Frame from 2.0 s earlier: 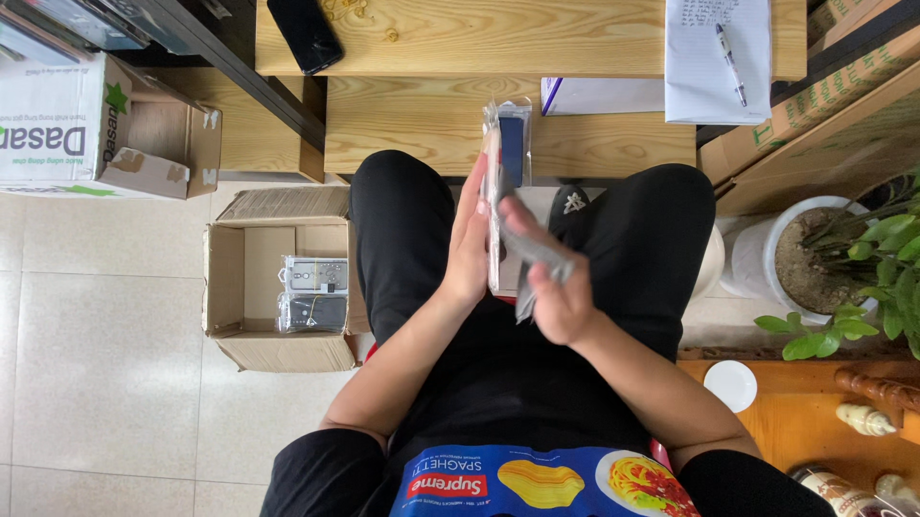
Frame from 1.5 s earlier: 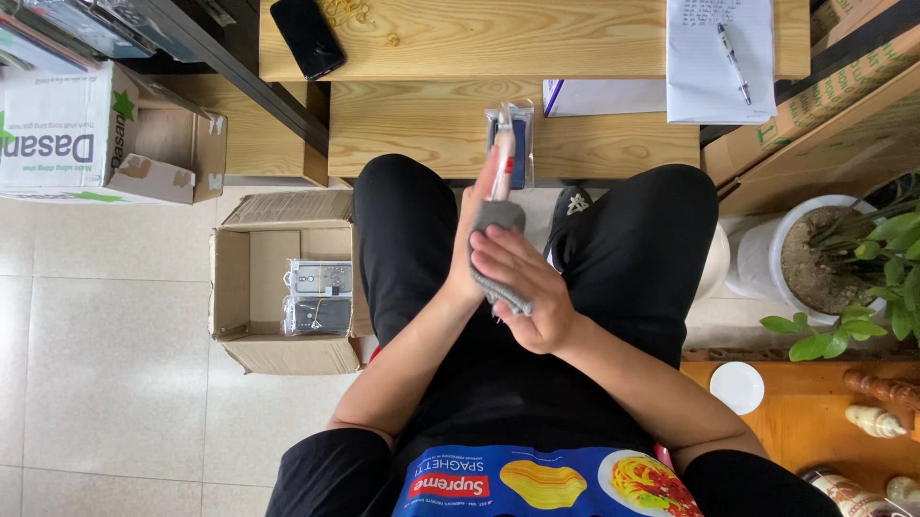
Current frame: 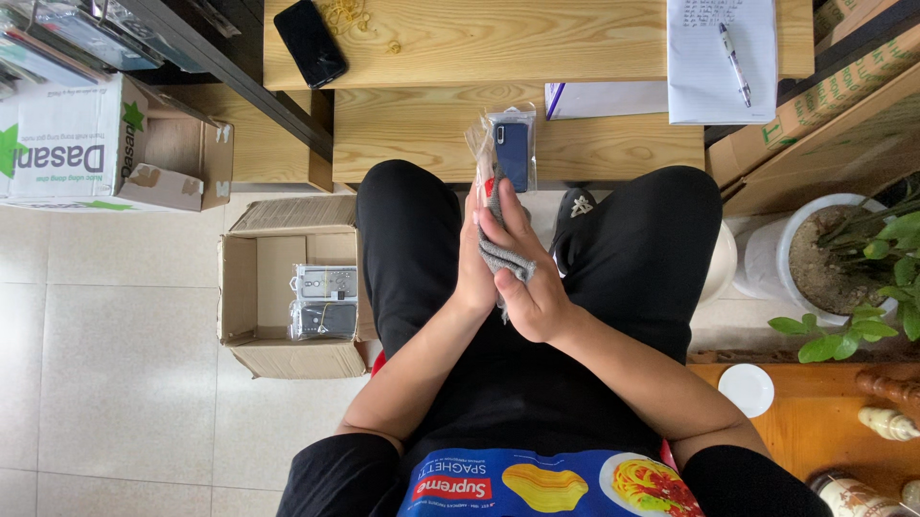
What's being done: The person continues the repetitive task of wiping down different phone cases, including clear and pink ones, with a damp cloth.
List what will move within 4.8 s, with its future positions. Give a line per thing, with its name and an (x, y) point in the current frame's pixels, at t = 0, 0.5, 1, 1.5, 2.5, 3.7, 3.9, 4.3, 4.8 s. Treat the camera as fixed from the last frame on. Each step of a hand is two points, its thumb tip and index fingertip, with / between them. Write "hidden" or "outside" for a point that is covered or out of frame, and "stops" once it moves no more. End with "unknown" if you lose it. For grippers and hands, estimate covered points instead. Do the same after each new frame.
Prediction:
pink phone case in clear plastic sleeve: (486, 198) (461, 202) (470, 214) (503, 272) (500, 303) (505, 295) (498, 302) (503, 285) (506, 283)
gray cloth: (502, 247) (482, 279) (485, 284) (514, 230) (530, 233) (524, 228) (523, 242) (554, 234) (530, 231)
left hand: (473, 216)/(481, 173) (424, 176)/(465, 145) (446, 211)/(479, 147) (494, 249)/(518, 228) (520, 291)/(531, 272) (513, 282)/(523, 228) (517, 288)/(524, 251) (506, 276)/(506, 199) (526, 269)/(525, 212)
right hand: (498, 278)/(484, 220) (470, 356)/(449, 296) (487, 359)/(457, 297) (518, 295)/(498, 227) (514, 321)/(487, 255) (519, 293)/(495, 241) (491, 330)/(458, 266) (562, 256)/(540, 216) (512, 288)/(507, 230)

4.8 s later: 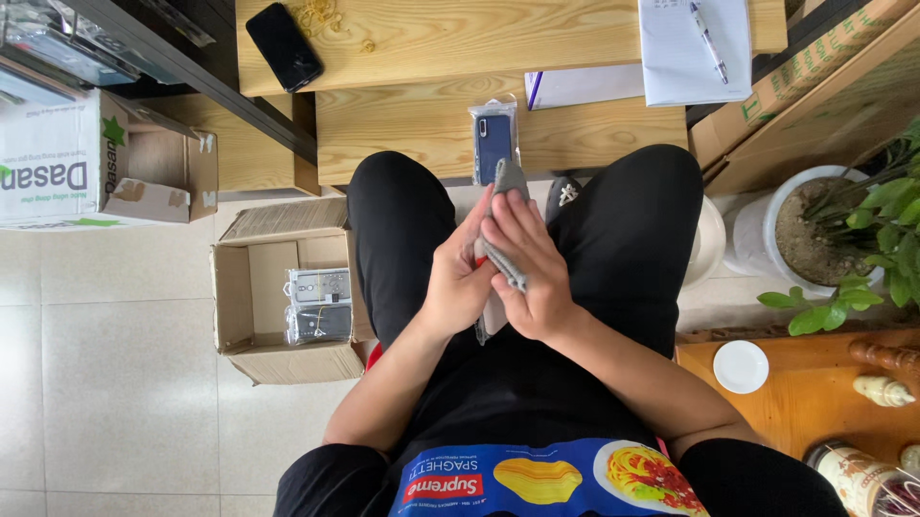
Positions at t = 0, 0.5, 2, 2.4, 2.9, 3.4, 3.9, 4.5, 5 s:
pink phone case in clear plastic sleeve: (490, 280) hidden (495, 269) (498, 296) (485, 296) (482, 283) (491, 279) (459, 233) (492, 274)
gray cloth: (506, 227) (485, 242) (565, 219) (507, 221) (512, 225) (550, 234) (534, 205) (499, 275) (538, 216)
left hand: (509, 265)/(503, 208) (509, 251)/(502, 199) (497, 258)/(489, 195) (506, 283)/(510, 243) (500, 281)/(508, 234) (479, 264)/(483, 192) (478, 243)/(484, 192) (429, 194)/(442, 190) (480, 216)/(493, 216)
right hand: (492, 284)/(484, 228) (465, 330)/(432, 278) (592, 222)/(568, 192) (507, 281)/(478, 244) (506, 297)/(477, 253) (561, 234)/(527, 212) (541, 224)/(523, 186) (512, 340)/(485, 292) (550, 236)/(525, 198)

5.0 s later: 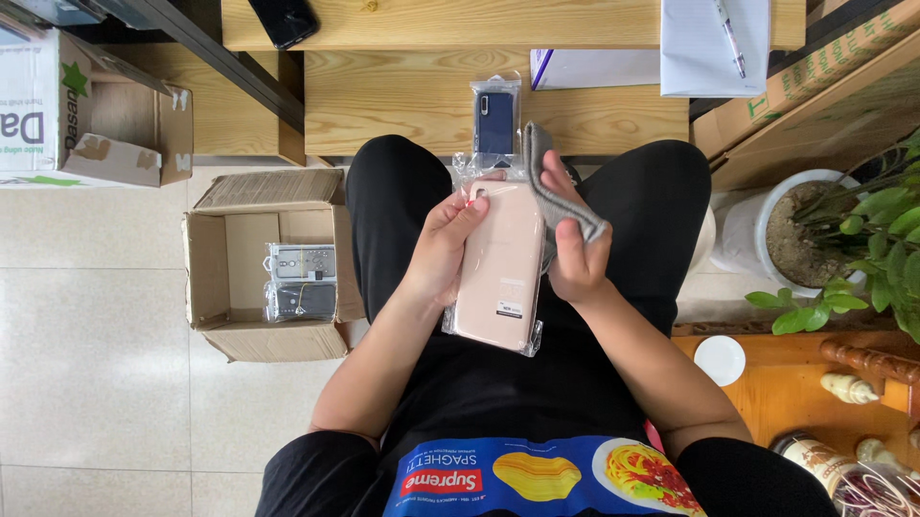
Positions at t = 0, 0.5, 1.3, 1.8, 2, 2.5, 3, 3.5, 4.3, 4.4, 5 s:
pink phone case in clear plastic sleeve: (500, 258) (500, 251) (431, 147) (467, 181) (465, 194) (452, 182) (422, 160) (456, 191) (471, 164) (454, 174) (512, 161)
gray cloth: (558, 201) (517, 182) (500, 244) (570, 228) (573, 206) (558, 220) (516, 240) (566, 208) (520, 210) (489, 223) (510, 205)
left hand: (493, 196)/(504, 196) (473, 201)/(506, 201) (381, 136)/(392, 104) (485, 217)/(477, 186) (493, 219)/(477, 192) (488, 210)/(476, 191) (462, 186)/(453, 170) (493, 212)/(480, 190) (439, 181)/(430, 164) (416, 178)/(468, 150) (473, 200)/(513, 187)
right hand: (568, 224)/(544, 180) (474, 249)/(470, 183) (495, 301)/(475, 270) (577, 201)/(554, 189) (588, 195)/(565, 178) (560, 224)/(551, 177) (519, 242)/(508, 210) (596, 216)/(569, 203) (508, 231)/(514, 203) (469, 266)/(462, 239) (475, 272)/(458, 211)

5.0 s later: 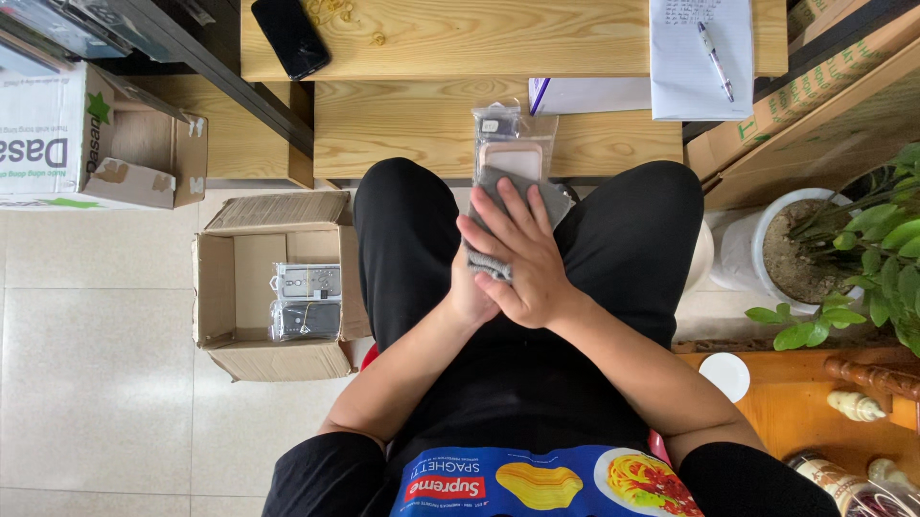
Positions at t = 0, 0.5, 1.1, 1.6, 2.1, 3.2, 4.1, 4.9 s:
pink phone case in clear plastic sleeve: (510, 180) (508, 236) (508, 178) (516, 259) (440, 170) (465, 184) (516, 267) (508, 260)
gray cloth: (509, 218) (559, 181) (504, 220) (536, 184) (512, 264) (501, 251) (530, 205) (519, 236)
left hand: (474, 216)/(512, 203) (514, 284)/(501, 207) (450, 222)/(477, 166) (523, 297)/(510, 204) (430, 209)/(409, 149) (444, 204)/(421, 153) (518, 292)/(508, 222) (507, 270)/(512, 273)
right hand: (476, 283)/(459, 225) (592, 171)/(574, 162) (476, 273)/(474, 212) (531, 201)/(527, 143) (530, 301)/(498, 245) (490, 327)/(462, 267) (524, 219)/(523, 158) (508, 307)/(474, 252)

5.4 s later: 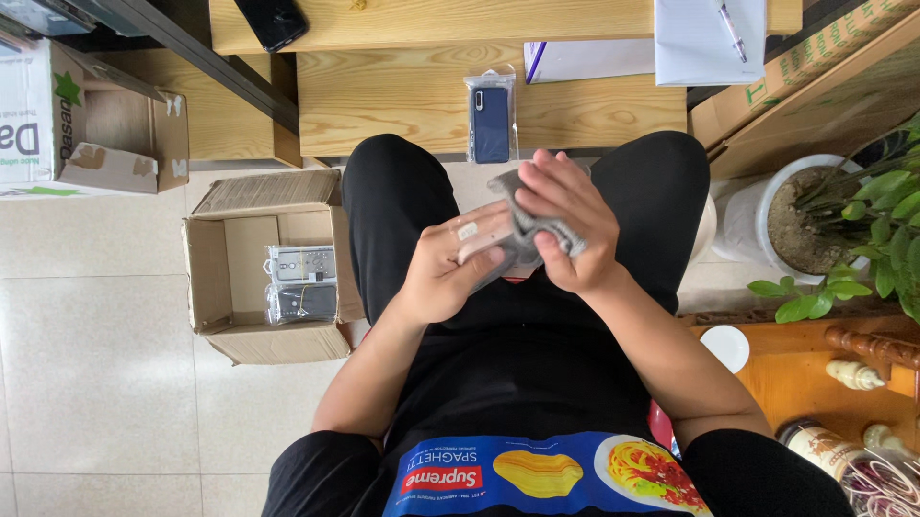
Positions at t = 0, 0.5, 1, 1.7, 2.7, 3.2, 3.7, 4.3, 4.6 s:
pink phone case in clear plastic sleeve: (496, 241) (478, 294) (481, 282) (485, 261) (486, 293) (491, 270) (489, 276) (494, 263) (490, 292)
gray cloth: (532, 220) (487, 221) (497, 228) (558, 220) (510, 222) (546, 205) (504, 221) (542, 203) (484, 222)
left hand: (504, 255)/(518, 222) (502, 245)/(510, 231) (516, 249)/(521, 239) (500, 251)/(507, 201) (501, 273)/(515, 255) (500, 263)/(503, 192) (505, 235)/(492, 158) (495, 254)/(493, 174) (499, 237)/(502, 174)
right hand: (538, 240)/(512, 199) (479, 290)/(456, 246) (486, 298)/(453, 260) (582, 216)/(539, 208) (495, 301)/(459, 252) (558, 211)/(528, 181) (495, 270)/(483, 212) (566, 187)/(536, 163) (485, 302)/(452, 247)

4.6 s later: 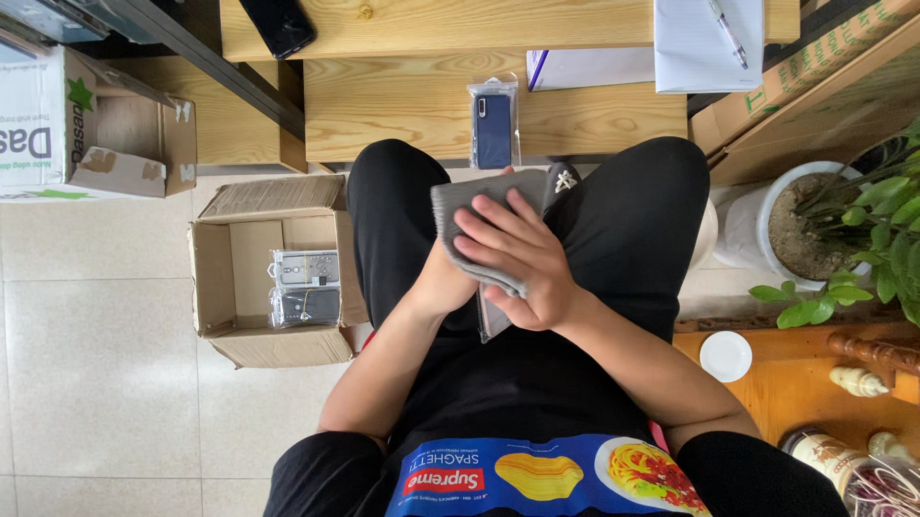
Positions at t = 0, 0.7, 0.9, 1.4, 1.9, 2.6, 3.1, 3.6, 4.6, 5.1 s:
pink phone case in clear plastic sleeve: (492, 294) (488, 294) (481, 290) (478, 271) (482, 266) (456, 232) (484, 260) (487, 254) (437, 179) (447, 193)
gray cloth: (486, 224) (507, 218) (518, 222) (553, 233) (538, 217) (505, 263) (538, 201) (524, 195) (534, 216) (540, 189)
left hand: (501, 240)/(504, 177) (492, 269)/(501, 238) (482, 269)/(488, 196) (471, 256)/(476, 179) (466, 234)/(473, 180) (428, 183)/(436, 174) (467, 211)/(475, 194) (469, 208)/(468, 185) (456, 192)/(451, 173) (467, 201)/(468, 188)
right hand: (486, 303)/(454, 248) (503, 285)/(475, 244) (527, 266)/(503, 225) (567, 259)/(541, 209) (558, 224)/(539, 203) (509, 289)/(489, 250) (551, 200)/(525, 169) (531, 212)/(509, 176) (541, 222)/(525, 189) (544, 200)/(534, 160)

